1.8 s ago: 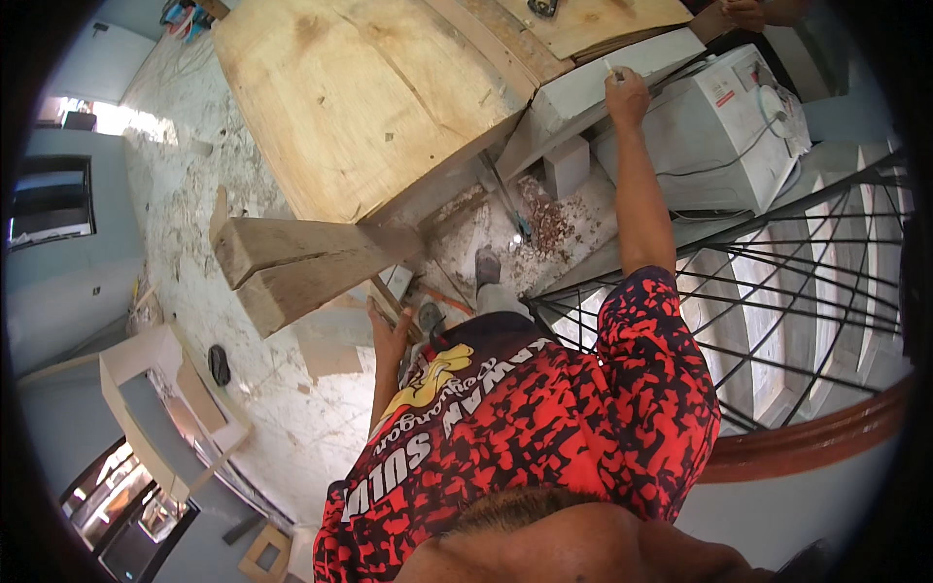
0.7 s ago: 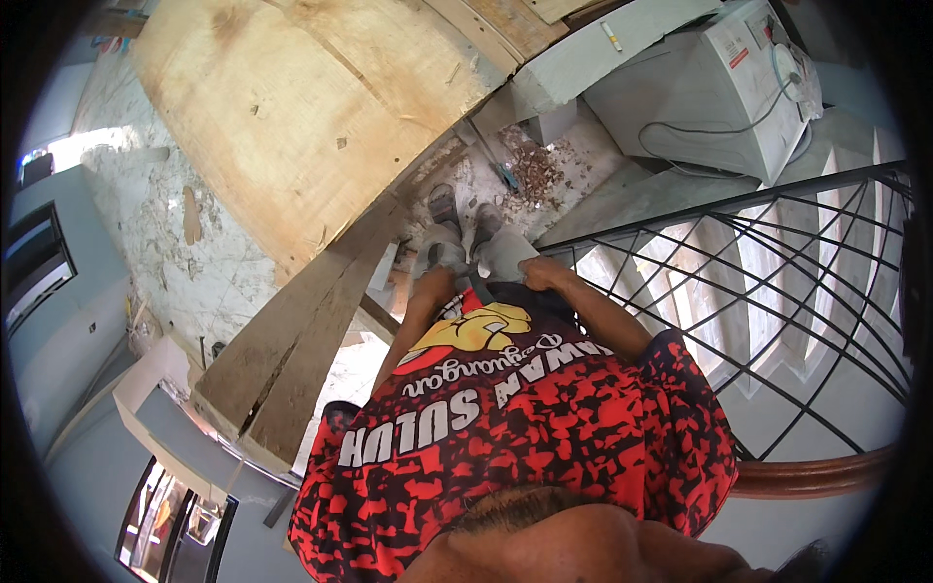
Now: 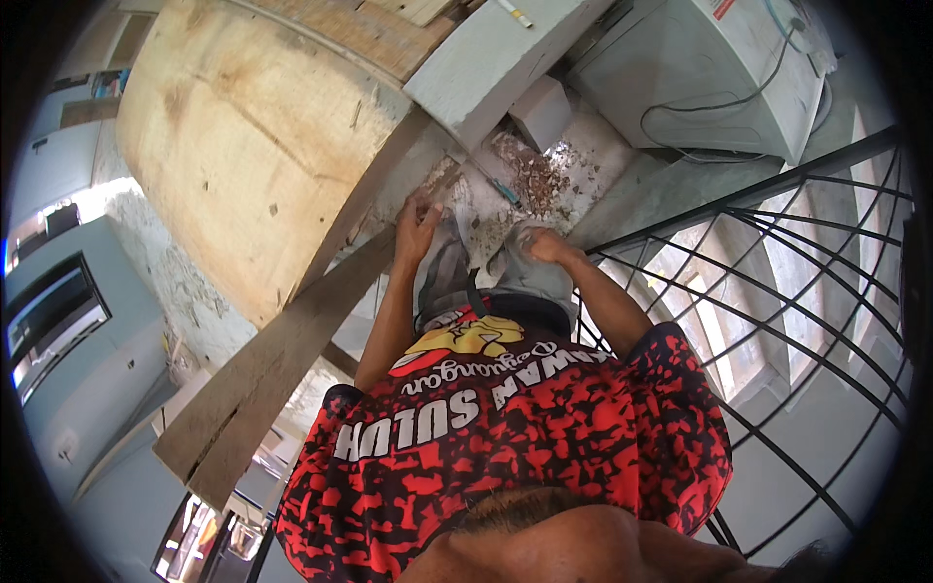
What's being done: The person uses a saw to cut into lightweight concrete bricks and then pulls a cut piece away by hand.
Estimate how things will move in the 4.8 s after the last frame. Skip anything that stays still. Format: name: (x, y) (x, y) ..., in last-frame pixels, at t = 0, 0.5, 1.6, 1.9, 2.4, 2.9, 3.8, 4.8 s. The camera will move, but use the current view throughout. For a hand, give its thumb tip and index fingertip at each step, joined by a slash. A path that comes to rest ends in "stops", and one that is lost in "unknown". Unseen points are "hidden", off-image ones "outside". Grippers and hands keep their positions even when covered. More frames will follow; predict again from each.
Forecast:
hand saw with teal handle: (491, 181) (491, 181) (465, 171) (462, 170) (468, 173) (476, 177) (465, 169) (474, 178)
left hand: (442, 210)/(426, 193) (465, 137)/(407, 122) (428, 148)/(392, 144) (429, 140)/(392, 131) (422, 140)/(389, 127) (420, 140)/(390, 125) (421, 141)/(397, 122) (411, 143)/(392, 124)
right hand: (527, 250)/(526, 244) (545, 183)/(549, 180) (498, 200)/(491, 183) (493, 204)/(492, 188) (499, 209)/(498, 195) (509, 211)/(506, 199) (500, 202)/(497, 189) (511, 207)/(507, 196)

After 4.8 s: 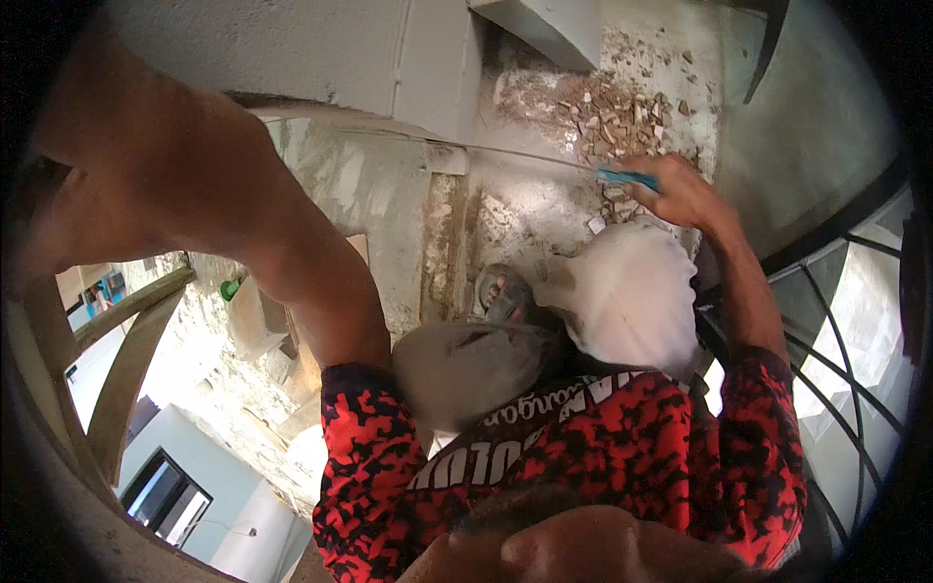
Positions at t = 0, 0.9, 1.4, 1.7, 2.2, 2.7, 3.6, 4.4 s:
hand saw with teal handle: (510, 153) (475, 141) (479, 147) (490, 143) (493, 153) (540, 159) (509, 153) (527, 156)
left hand: (111, 125)/(70, 119) (103, 133)/(76, 105) (93, 156)/(74, 117) (229, 125)/(201, 114) (396, 150)/(392, 139) (405, 152)/(414, 145) (372, 148)/(370, 133) (389, 151)/(386, 130)
right hand: (622, 186)/(601, 164) (586, 177)/(566, 155) (571, 167)/(555, 149) (585, 190)/(564, 154) (600, 189)/(573, 156) (638, 198)/(606, 160) (592, 191)/(569, 159) (623, 192)/(589, 159)

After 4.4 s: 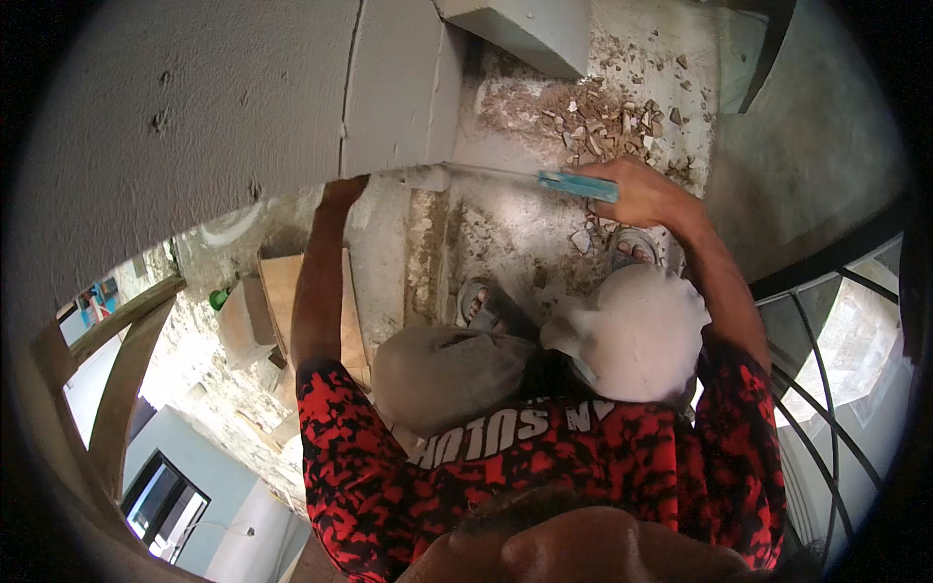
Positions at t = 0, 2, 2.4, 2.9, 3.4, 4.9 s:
hand saw with teal handle: (503, 175) (483, 171) (480, 175) (513, 174) (470, 162) (477, 172)
left hand: (370, 163)/(366, 143) (346, 170)/(333, 155) (438, 190)/(393, 178) (454, 187)/(405, 172) (449, 180)/(405, 169) (447, 188)/(408, 176)
right hand: (604, 211)/(568, 177) (569, 201)/(545, 170) (542, 208)/(512, 170) (597, 209)/(567, 177) (564, 199)/(531, 168) (577, 197)/(545, 166)

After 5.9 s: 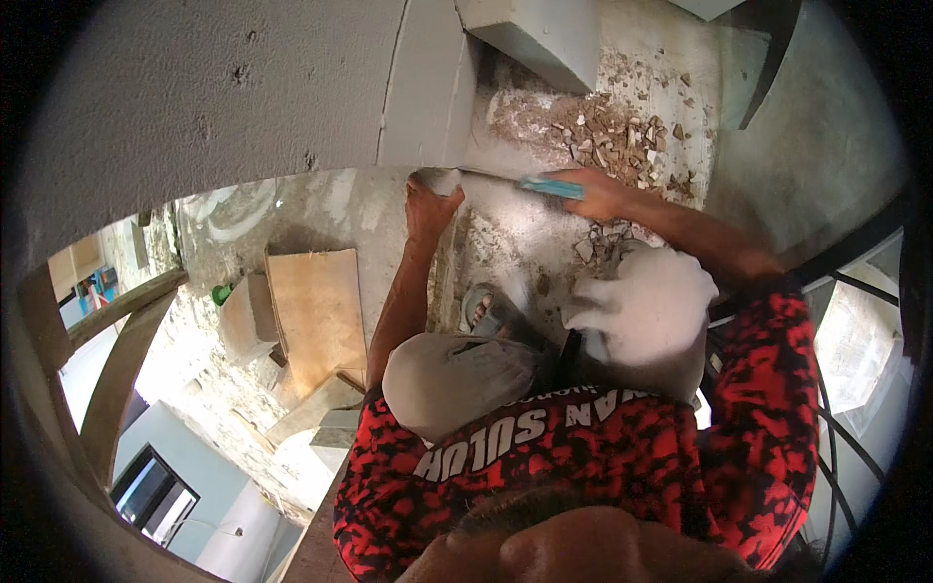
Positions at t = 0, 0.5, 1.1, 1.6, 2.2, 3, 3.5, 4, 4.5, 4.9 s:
hand saw with teal handle: (488, 176) (493, 179) (513, 178) (477, 172) (523, 179) (493, 180) (485, 178) (444, 187) (452, 193) (457, 186)
small cut piece of lightweight concrete brick: (440, 181) (438, 184) (441, 178) (437, 182) (441, 179) (439, 176) (421, 198) (401, 263) (386, 317) (378, 353)
left hand: (457, 191)/(414, 177) (457, 195)/(414, 182) (458, 189)/(417, 174) (451, 196)/(410, 182) (458, 189)/(411, 173) (459, 182)/(413, 167) (436, 205)/(395, 193) (382, 253)/(357, 245) (382, 297)/(358, 281) (501, 237)/(467, 215)
right hand: (589, 207)/(561, 177) (590, 209)/(564, 181) (612, 212)/(587, 182) (582, 205)/(551, 177) (634, 217)/(606, 186) (587, 235)/(558, 204) (593, 229)/(566, 189) (570, 228)/(537, 196) (564, 241)/(538, 207) (562, 215)/(550, 188)

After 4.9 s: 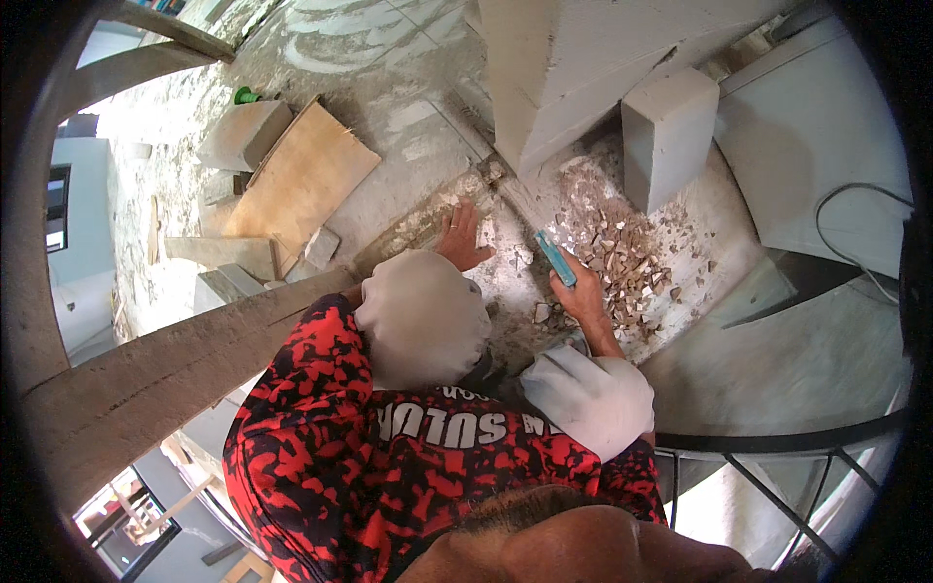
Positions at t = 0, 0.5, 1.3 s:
left hand: (492, 251)/(484, 214) (474, 239)/(475, 211) (455, 244)/(461, 219)
right hand: (556, 275)/(564, 249) (549, 279)/(553, 252) (570, 258)/(567, 225)

